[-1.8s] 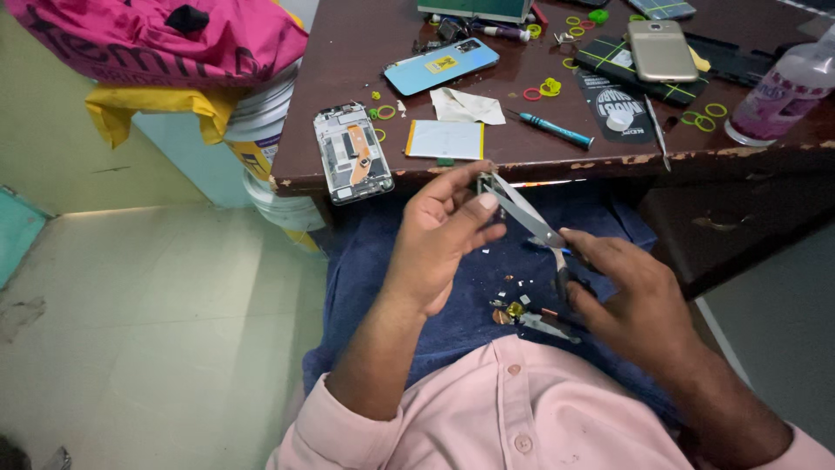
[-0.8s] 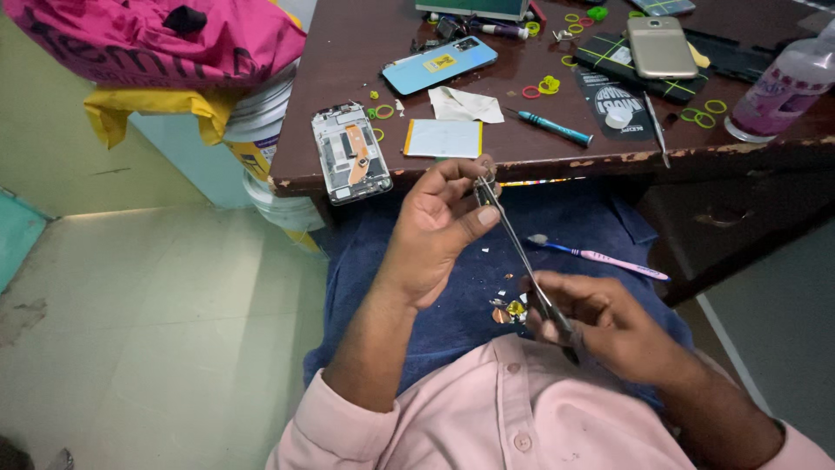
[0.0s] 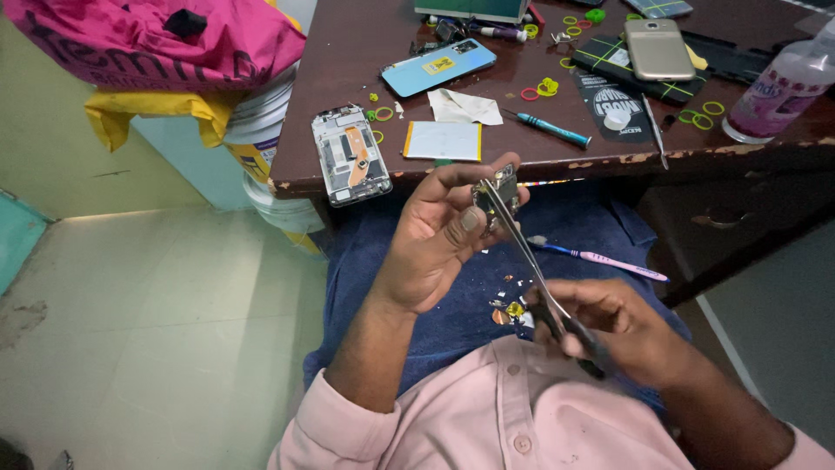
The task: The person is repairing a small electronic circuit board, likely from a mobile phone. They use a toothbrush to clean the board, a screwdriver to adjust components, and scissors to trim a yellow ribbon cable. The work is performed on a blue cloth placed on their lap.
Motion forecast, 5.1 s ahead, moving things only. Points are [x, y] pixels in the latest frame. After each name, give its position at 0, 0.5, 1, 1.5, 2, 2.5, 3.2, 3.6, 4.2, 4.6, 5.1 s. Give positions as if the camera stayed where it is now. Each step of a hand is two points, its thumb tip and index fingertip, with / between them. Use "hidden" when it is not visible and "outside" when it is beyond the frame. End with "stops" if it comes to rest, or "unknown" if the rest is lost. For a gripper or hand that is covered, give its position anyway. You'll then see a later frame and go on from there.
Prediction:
small phone circuit board: [498, 195] [505, 199] [506, 204] [508, 209] [510, 220] [505, 201] [503, 199] [499, 201] stops
black-handled scissors: [540, 281] [544, 256] [561, 247] [557, 246] [584, 238] [553, 255] [554, 272] [548, 264] [543, 259] [564, 275] [544, 252]
left hand: [475, 215]/[487, 173] [488, 220]/[499, 179] [497, 220]/[499, 178] [487, 210]/[502, 176] [493, 212]/[505, 186] [492, 214]/[497, 177] [479, 209]/[490, 175] [478, 209]/[489, 172] [481, 209]/[482, 175] [479, 211]/[482, 182] [475, 210]/[484, 175]
right hand: [563, 342]/[527, 298] [566, 312]/[552, 252] [582, 288]/[575, 234] [578, 293]/[573, 234] [603, 271]/[601, 224] [577, 306]/[559, 246] [594, 332]/[550, 296] [580, 331]/[553, 270] [573, 318]/[553, 261] [618, 321]/[554, 297] [572, 314]/[556, 252]

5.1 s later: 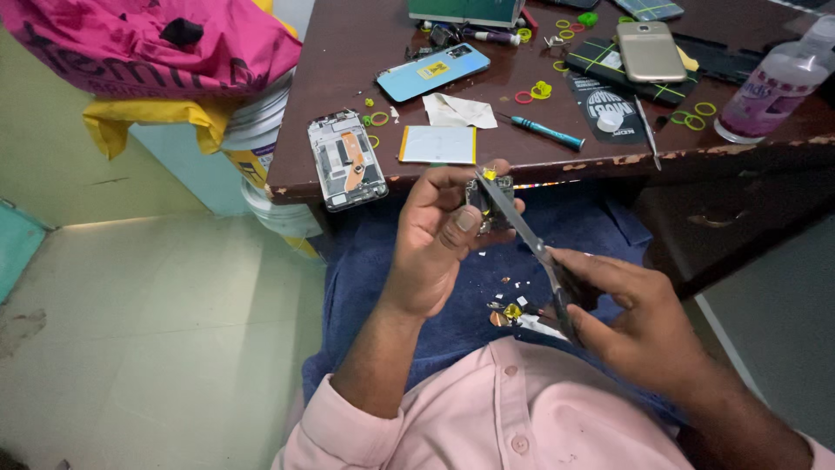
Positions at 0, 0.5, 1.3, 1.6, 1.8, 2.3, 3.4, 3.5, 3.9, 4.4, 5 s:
small phone circuit board: [492, 204] [485, 193] [487, 200] [486, 199] [490, 206] [486, 213] [485, 215] [487, 216] [478, 212] [469, 204] [475, 197]
black-handled scissors: [540, 252] [538, 274] [540, 260] [539, 271] [545, 277] [538, 275] [558, 282] [558, 284] [533, 265] [531, 273] [539, 262]
left hand: [471, 212]/[479, 176] [479, 219]/[470, 169] [484, 232]/[487, 161] [483, 230]/[487, 160] [476, 226]/[477, 152] [467, 230]/[472, 151] [461, 241]/[470, 152] [461, 241]/[472, 153] [457, 228]/[475, 166] [429, 211]/[466, 154] [480, 244]/[456, 152]
right hand: [569, 314]/[552, 252] [566, 328]/[537, 283] [573, 321]/[553, 256] [568, 327]/[547, 270] [571, 334]/[538, 291] [567, 332]/[542, 277] [634, 325]/[556, 316] [631, 332]/[553, 317] [566, 326]/[542, 265] [572, 334]/[548, 268] [570, 322]/[553, 253]

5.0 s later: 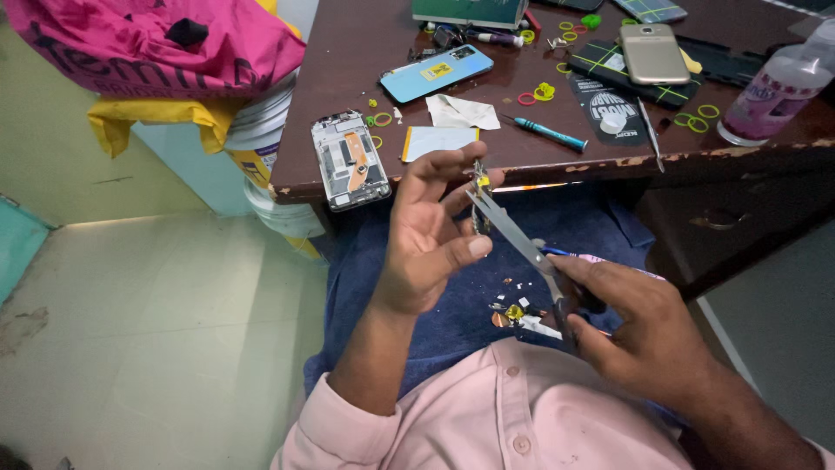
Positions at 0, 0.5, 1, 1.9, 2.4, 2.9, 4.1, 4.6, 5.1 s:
small phone circuit board: [479, 198] [472, 221] [451, 229] [438, 233] [455, 238] [483, 249] [442, 225] [496, 259] [519, 267]
black-handled scissors: [543, 264] [550, 262] [535, 275] [511, 314] [513, 288] [557, 260] [564, 267] [570, 288] [542, 277]
left hand: [484, 246]/[461, 153] [416, 200]/[482, 157] [428, 177]/[461, 205] [409, 178]/[444, 209] [440, 181]/[469, 217] [477, 197]/[491, 234] [420, 184]/[440, 209] [482, 199]/[498, 240] [519, 220]/[532, 245]
right hand: [573, 323]/[556, 255] [586, 310]/[566, 256] [567, 319]/[551, 261] [559, 368]/[518, 325] [553, 338]/[529, 280] [576, 279]/[572, 245] [592, 299]/[587, 254] [604, 304]/[602, 301] [541, 317]/[544, 269]

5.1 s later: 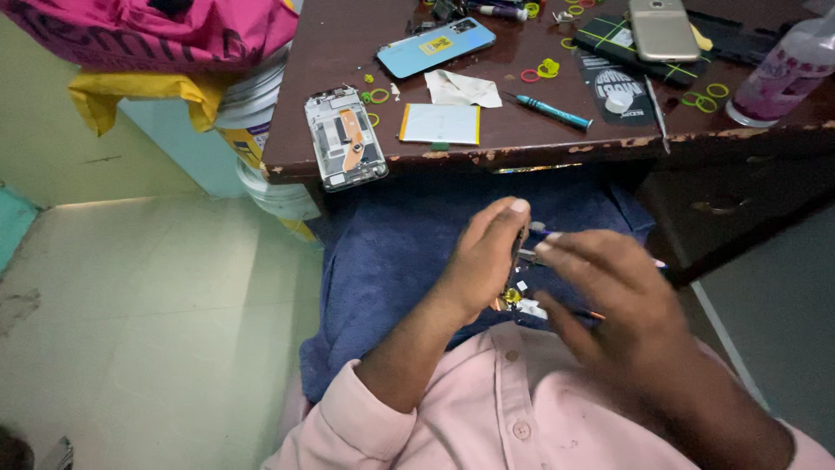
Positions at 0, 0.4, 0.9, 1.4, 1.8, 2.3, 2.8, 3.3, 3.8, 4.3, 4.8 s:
small phone circuit board: [519, 251] [516, 250] [513, 248] [509, 247] [489, 198] [470, 179] [465, 168] [515, 230] [536, 260] [547, 257] [546, 271]
black and orange screwdriver: [584, 312] [584, 312] [584, 312] [584, 312] [561, 305] [598, 232] [640, 207] [640, 222] [609, 235] [618, 232] [604, 248]
left hand: [521, 201]/[533, 228] [547, 218]/[533, 239] [543, 217]/[539, 234] [502, 192]/[515, 218] [480, 177]/[477, 180] [469, 186]/[457, 169] [458, 178]/[455, 174] [506, 198]/[494, 188] [527, 234]/[552, 222] [574, 260]/[578, 235] [571, 259]/[562, 239]
right hand: [541, 302]/[546, 253] [538, 299]/[544, 279] [536, 294]/[543, 278] [560, 271]/[561, 229] [569, 319]/[576, 312] [600, 235]/[590, 230] [633, 217]/[639, 188] [624, 235]/[634, 204] [602, 237]/[604, 221] [594, 241]/[611, 219] [579, 254]/[595, 233]

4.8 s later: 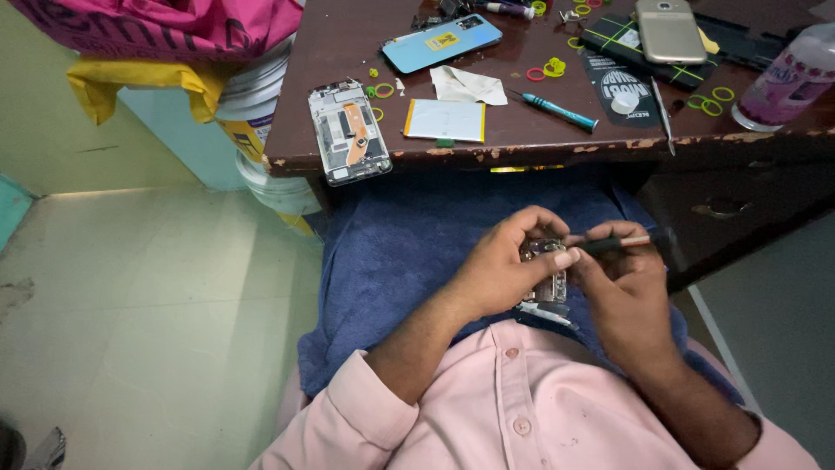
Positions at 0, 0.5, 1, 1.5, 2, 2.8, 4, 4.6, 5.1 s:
small phone circuit board: [545, 270] [528, 362] [507, 378] [505, 383] [507, 390] [510, 400] [504, 399] [505, 404] [506, 385]
black and orange screwdriver: [605, 245] [620, 316] [614, 362] [614, 379] [612, 371] [577, 344] [599, 364] [569, 348] [581, 337]
left hand: [570, 259]/[561, 239] [524, 337]/[528, 328] [505, 373]/[501, 350] [505, 380]/[499, 363] [503, 391]/[499, 376] [507, 399]/[503, 381] [491, 396]/[502, 380] [502, 403]/[504, 390] [496, 397]/[511, 367]
right hand: [578, 254]/[593, 233] [589, 322]/[598, 306] [573, 363]/[591, 344] [561, 380]/[582, 364] [557, 394]/[573, 378] [548, 369]/[556, 347] [548, 386]/[567, 369] [547, 372]/[549, 350] [552, 353]/[556, 339]

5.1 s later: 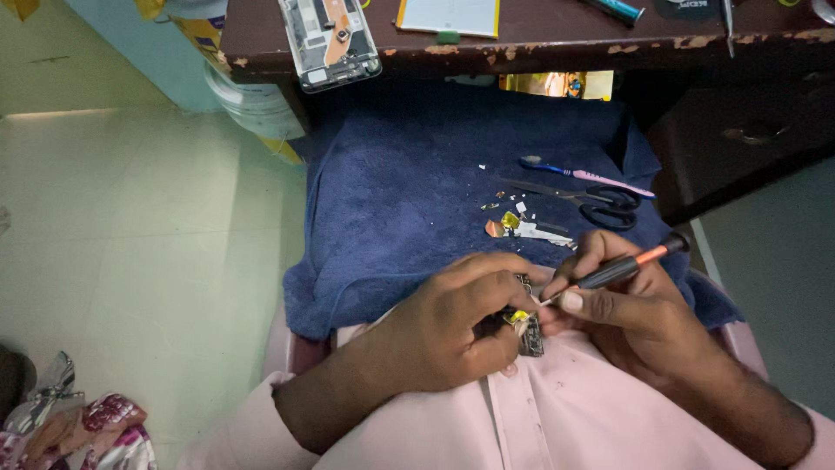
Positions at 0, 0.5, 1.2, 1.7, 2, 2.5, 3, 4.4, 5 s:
small phone circuit board: [524, 324] [519, 325] [514, 332] [521, 337] [521, 339] [521, 328] [516, 327] [513, 329] [513, 336]
black and orange screwdriver: [609, 273] [622, 278] [623, 289] [626, 289] [610, 279] [610, 272] [618, 281] [599, 270] [597, 277]
left hand: [511, 335]/[532, 304] [520, 313]/[522, 289] [501, 315]/[527, 304] [505, 323]/[535, 315] [511, 328]/[532, 314] [516, 310]/[528, 292] [506, 318]/[518, 292] [513, 320]/[525, 300] [517, 332]/[531, 318]
right hand: [575, 290]/[580, 274] [573, 292]/[589, 279] [566, 309]/[586, 296] [567, 311]/[587, 299] [570, 303]/[581, 285] [572, 290]/[584, 273] [570, 296]/[584, 281] [566, 290]/[570, 274] [562, 301]/[572, 285]

